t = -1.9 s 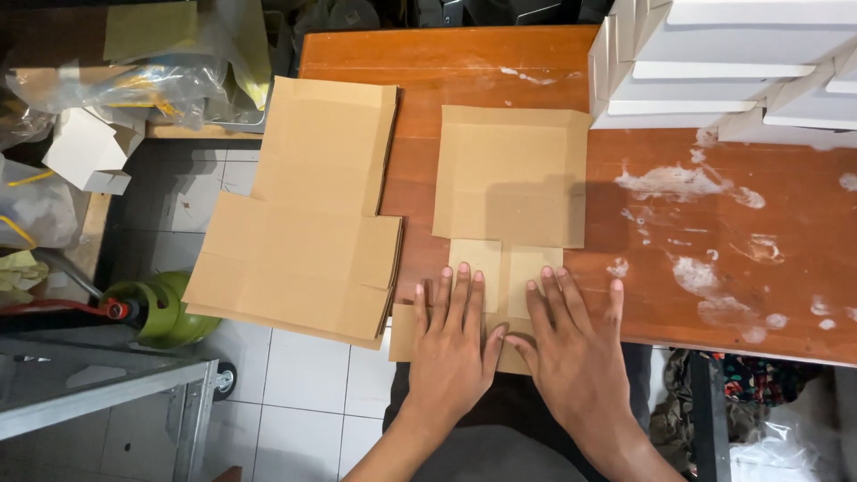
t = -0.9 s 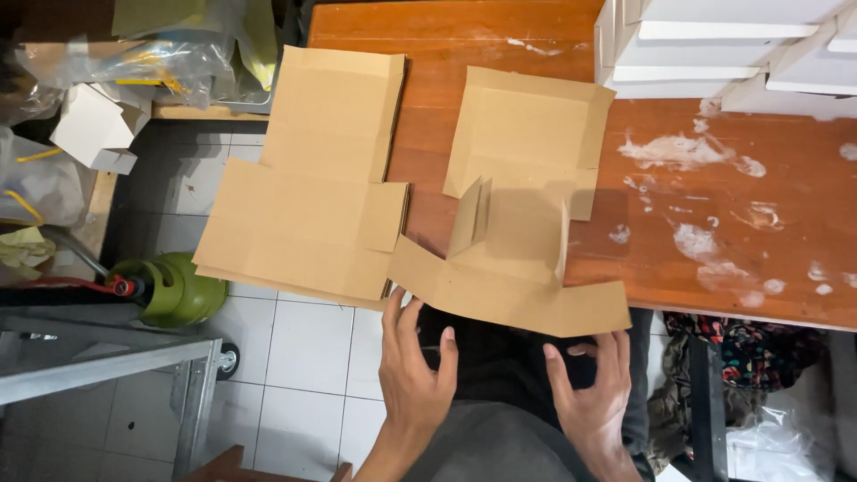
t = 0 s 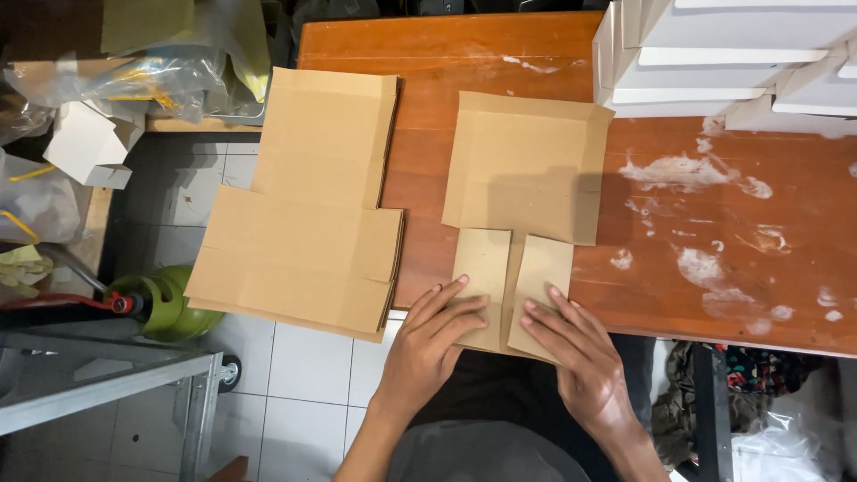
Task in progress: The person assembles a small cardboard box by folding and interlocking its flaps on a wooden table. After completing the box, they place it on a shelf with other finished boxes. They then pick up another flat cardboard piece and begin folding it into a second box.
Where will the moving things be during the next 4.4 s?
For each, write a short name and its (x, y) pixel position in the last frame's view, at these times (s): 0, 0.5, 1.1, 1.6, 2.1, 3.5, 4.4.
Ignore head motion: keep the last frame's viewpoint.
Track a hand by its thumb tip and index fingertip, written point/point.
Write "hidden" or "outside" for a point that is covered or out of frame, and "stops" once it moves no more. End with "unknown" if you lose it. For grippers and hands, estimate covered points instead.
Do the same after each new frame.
brown cardboard folding box: (520, 225) (521, 208) (523, 195) (521, 199) (522, 196) (520, 230) (522, 214)
left hand: (458, 325)/(484, 324) (462, 287)/(464, 295) (482, 268)/(489, 266) (516, 333)/(511, 284) (495, 320)/(512, 280) (479, 293)/(482, 261) (512, 294)/(517, 247)
right hand: (560, 336)/(525, 320) (553, 308)/(564, 298) (550, 279)/(560, 279) (526, 320)/(521, 295) (525, 321)/(520, 292) (551, 303)/(548, 271) (529, 302)/(531, 265)

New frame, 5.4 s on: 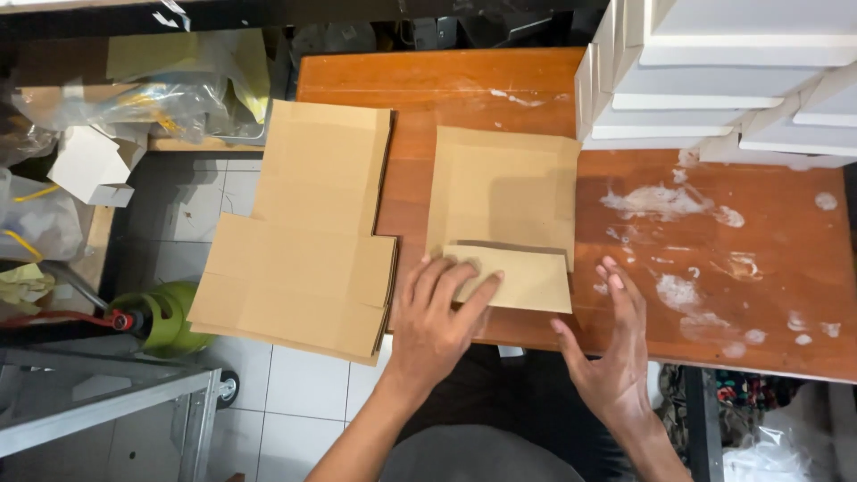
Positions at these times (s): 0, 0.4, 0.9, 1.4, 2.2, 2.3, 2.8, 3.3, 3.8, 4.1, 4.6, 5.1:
brown cardboard folding box: (503, 224) (496, 243) (500, 225) (491, 225) (491, 207) (492, 206) (491, 204) (493, 205) (495, 203) (494, 203) (491, 210) (491, 210)
left hand: (481, 284)/(495, 280) (466, 330)/(475, 318) (479, 348)/(497, 320) (485, 343)/(470, 318) (425, 271)/(464, 242) (425, 275)/(484, 245) (431, 271)/(434, 269) (429, 256)/(443, 190) (435, 258)/(449, 198) (436, 262)/(446, 199) (438, 264)/(445, 185) (429, 260)/(444, 193)
right hand: (556, 319)/(609, 274) (534, 343)/(546, 297) (522, 349)/(522, 319) (535, 351)/(533, 320) (566, 275)/(582, 245) (565, 268)/(577, 239) (554, 254)/(538, 249) (540, 240)/(563, 209) (545, 242)/(574, 201) (549, 238)/(554, 205) (516, 245)/(545, 205) (559, 262)/(569, 212)

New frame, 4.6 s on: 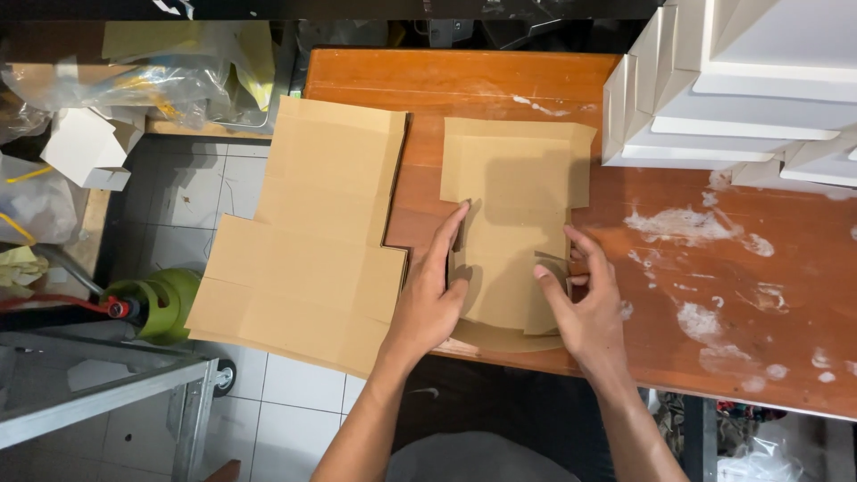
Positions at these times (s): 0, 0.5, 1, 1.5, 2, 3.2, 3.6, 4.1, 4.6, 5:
brown cardboard folding box: (514, 233) (513, 231) (511, 231) (518, 290) (518, 293) (519, 280) (519, 271) (516, 282) stops
left hand: (455, 288)/(467, 204) (445, 282)/(464, 212) (434, 284)/(459, 222) (444, 280)/(417, 231) (471, 272)/(453, 232) (448, 252)/(445, 264) (449, 243)/(460, 235) (454, 249)/(462, 243) (448, 254)/(466, 228) (437, 269)/(463, 235)
right hand: (540, 272)/(571, 228) (582, 288)/(597, 237) (592, 281)/(593, 235) (588, 274)/(580, 238) (593, 279)/(601, 253) (569, 326)/(577, 304) (564, 318)/(580, 291) (562, 318)/(576, 290) (561, 320)/(596, 289) (566, 316)/(606, 273)

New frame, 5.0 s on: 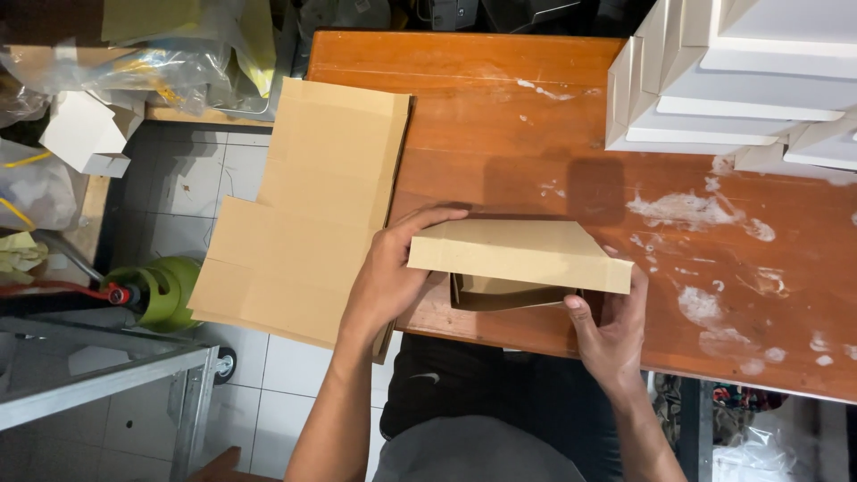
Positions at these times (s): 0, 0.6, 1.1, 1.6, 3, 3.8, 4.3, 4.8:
brown cardboard folding box: (516, 262) (518, 275) (524, 272) (511, 258) (519, 253) (520, 250) (517, 238) (516, 257)
left hand: (444, 247)/(470, 214) (457, 289)/(479, 234) (434, 288)/(453, 213) (413, 254)/(424, 200) (471, 259)/(457, 222) (449, 278)/(457, 231) (414, 249)/(439, 217) (427, 210)/(452, 184)
right hand: (570, 297)/(611, 255) (591, 293)/(597, 269) (583, 301)/(605, 267) (566, 304)/(587, 266) (559, 294)/(585, 247) (559, 308)/(598, 251) (606, 240)/(593, 222) (607, 177)/(596, 172)

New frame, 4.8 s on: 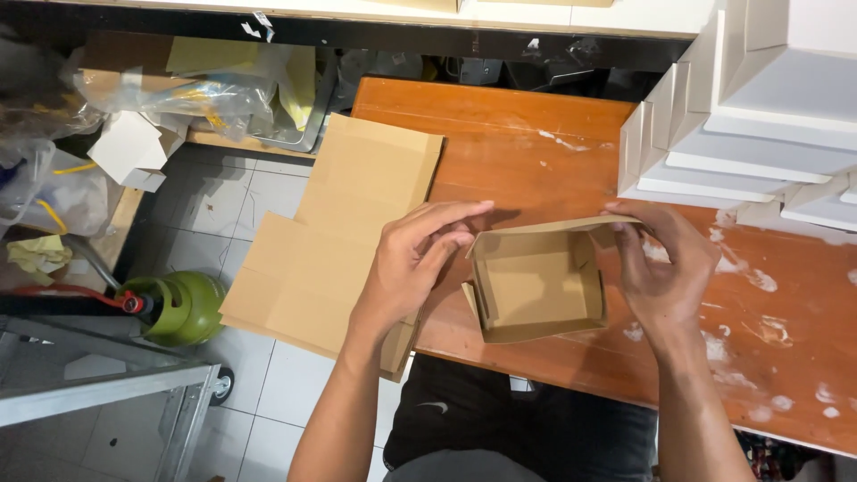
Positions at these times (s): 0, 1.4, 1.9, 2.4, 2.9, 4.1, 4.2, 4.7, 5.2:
brown cardboard folding box: (538, 278) (540, 296) (558, 292) (558, 298) (562, 299) (563, 320) (566, 310) (560, 297) (554, 302)
left hand: (465, 229)/(488, 209) (499, 210)/(514, 203) (500, 232)/(520, 220) (500, 280)/(506, 233) (510, 281)/(507, 225) (511, 356)/(502, 289) (510, 346)/(484, 276) (509, 329)/(497, 288) (500, 325)/(489, 288)
right hand: (620, 216)/(611, 210) (615, 200)/(604, 220) (613, 222)/(607, 216) (633, 279)/(631, 242) (632, 285)/(638, 258) (617, 381)/(616, 349) (625, 368)/(625, 334) (615, 356)/(618, 323) (593, 369)/(598, 340)

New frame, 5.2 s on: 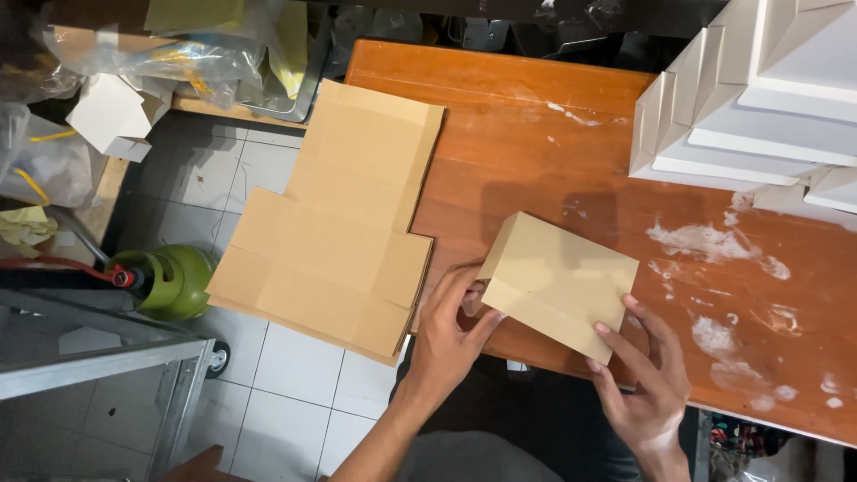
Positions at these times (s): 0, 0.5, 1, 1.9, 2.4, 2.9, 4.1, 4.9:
brown cardboard folding box: (558, 285) (558, 283) (563, 278) (574, 269) (577, 258) (572, 268) (588, 260) (596, 262)
left hand: (500, 309)/(491, 269) (479, 293)/(486, 251) (494, 293)/(494, 249) (512, 190)/(520, 192) (514, 206)/(515, 148) (528, 210)/(522, 174) (532, 181)/(531, 132) (505, 193)/(527, 141)
right hand: (597, 356)/(604, 326) (595, 349)/(606, 325) (610, 342)/(621, 311) (658, 237)/(665, 166) (651, 210)/(665, 178) (612, 201)/(632, 205) (643, 200)/(677, 147) (654, 190)/(674, 154)

